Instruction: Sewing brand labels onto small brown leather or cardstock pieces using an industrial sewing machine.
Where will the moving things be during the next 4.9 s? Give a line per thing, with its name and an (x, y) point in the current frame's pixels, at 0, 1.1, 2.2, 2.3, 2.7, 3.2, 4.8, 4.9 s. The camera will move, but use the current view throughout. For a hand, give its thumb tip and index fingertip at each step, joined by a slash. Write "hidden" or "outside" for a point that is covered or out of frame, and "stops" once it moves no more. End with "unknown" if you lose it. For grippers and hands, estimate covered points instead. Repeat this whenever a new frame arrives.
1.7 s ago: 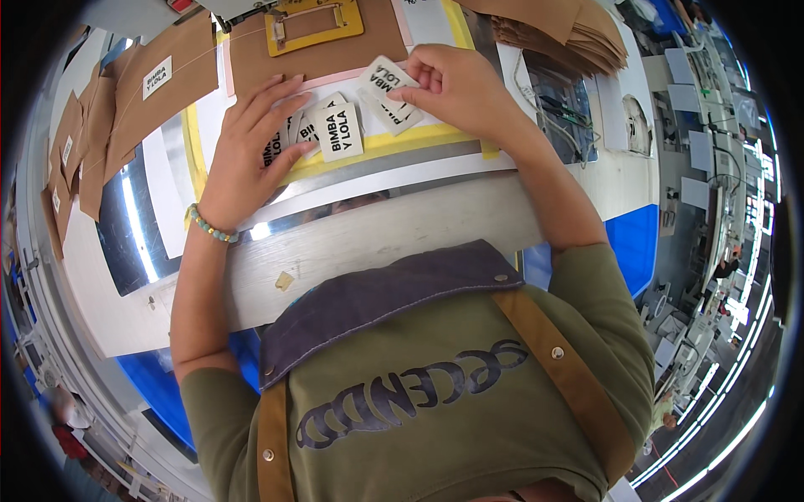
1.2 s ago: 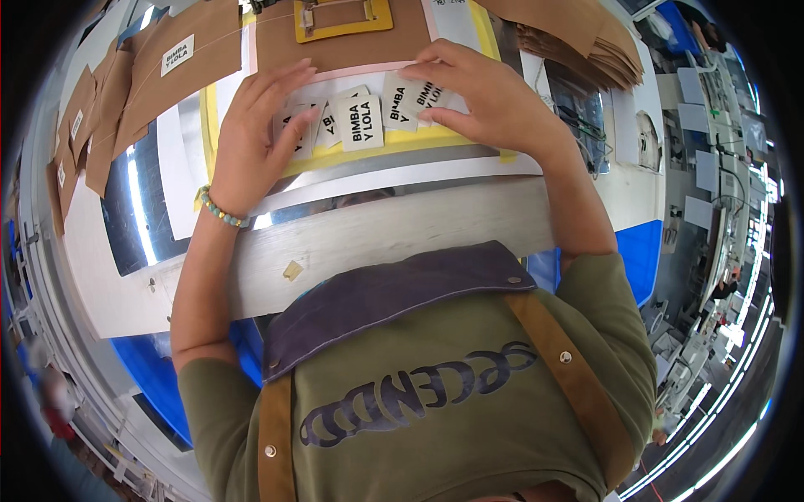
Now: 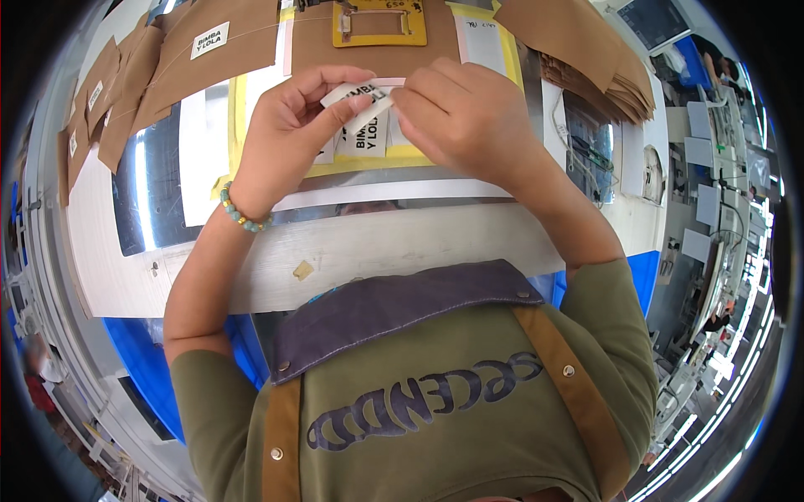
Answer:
white BIMBA Y LOLA label: (357, 102) (374, 15) (369, 15) (371, 14) (373, 18) (364, 6) (368, 14) (367, 12)
brown rectangular leather piece: (374, 45) (374, 45) (374, 45) (374, 45) (374, 45) (374, 45) (357, 51) (357, 49)
left hand: (354, 100)/(365, 78) (317, 61)/(324, 32) (324, 61)/(332, 32) (318, 63)/(326, 36) (376, 431)/(371, 346) outside (327, 60)/(348, 33) (328, 59)/(348, 32)
right hand: (407, 108)/(419, 105) (406, 45)/(396, 36) (413, 41)/(378, 31) (411, 41)/(375, 31) (410, 42)/(372, 34) (392, 33)/(364, 20) (517, 10)/(501, 5) (517, 10)/(501, 5)

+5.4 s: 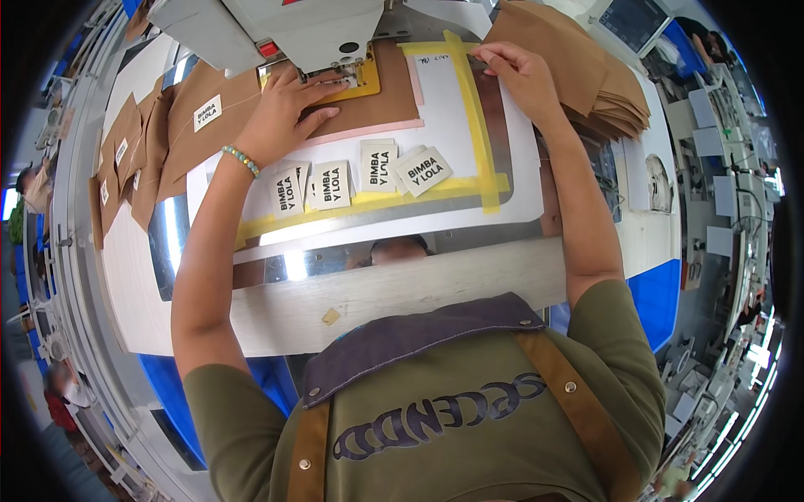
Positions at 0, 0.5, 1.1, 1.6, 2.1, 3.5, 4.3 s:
white BIMBA Y LOLA label: (333, 80) (337, 77) (337, 77) (340, 112) (229, 108) stops
brown rectangular leather piece: (348, 104) (344, 95) (354, 102) (349, 123) (233, 113) stops
brown rectangular leather piece: (555, 50) (555, 50) (555, 50) (555, 50) (554, 47) (413, 85) (403, 99)
left hand: (328, 110)/(343, 84) (297, 110)/(299, 76) (298, 121)/(301, 100) (284, 159)/(292, 150) (164, 160)/(175, 129) (344, 145)/(359, 125) (336, 155)/(349, 140)
right hand: (484, 55)/(472, 51) (437, 95)/(424, 77) (413, 122)/(417, 104) (421, 146)/(425, 142) (549, 81)/(537, 55) (475, 109)/(465, 101) (485, 140)/(472, 134)

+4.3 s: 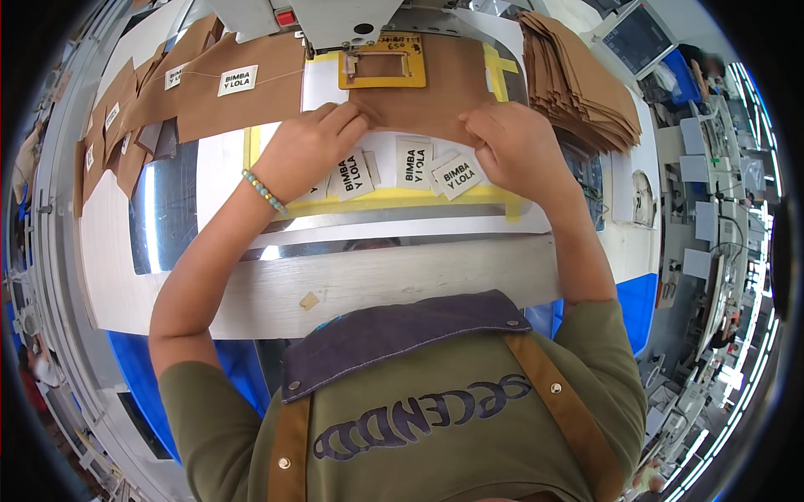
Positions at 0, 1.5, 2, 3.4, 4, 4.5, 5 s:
brown rectangular leather piece: (417, 90) (423, 74) (382, 88) stops
white BIMBA Y LOLA label: (457, 176) (457, 176) (457, 176) (457, 176) (455, 175) (397, 147) (372, 102)
left hand: (339, 138)/(354, 124) (364, 118)/(374, 107) (298, 131)/(311, 107) (304, 155)/(314, 118) (294, 143)/(300, 112) (385, 150)/(390, 139) (340, 110)/(357, 104)
right hand: (485, 140)/(474, 132) (510, 114)/(498, 98) (455, 129)/(442, 98) (454, 158)/(441, 120) (468, 171)/(465, 160) (414, 145)/(420, 134) (408, 127)/(392, 115)

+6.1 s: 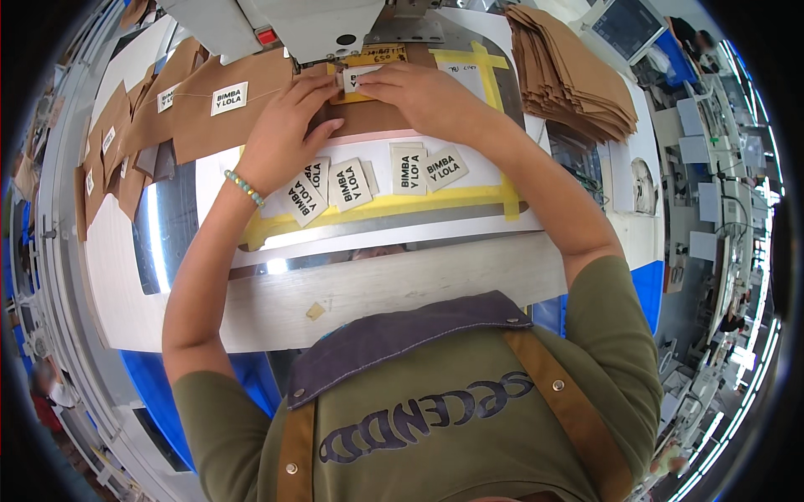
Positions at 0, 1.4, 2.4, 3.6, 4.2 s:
brown rectangular leather piece: (368, 109) (368, 109) (367, 101) (360, 90) (354, 88)
white BIMBA Y LOLA label: (361, 80) (369, 66) (344, 79) (343, 69) (343, 69)
left hand: (334, 124)/(338, 91) (301, 133)/(304, 99) (339, 117)/(343, 89) (313, 109)/(306, 71) (298, 111)/(299, 79)
right hand: (391, 101)/(366, 93) (386, 110)/(371, 79) (498, 48)/(489, 41) (451, 99)/(435, 83) (422, 115)/(415, 88)

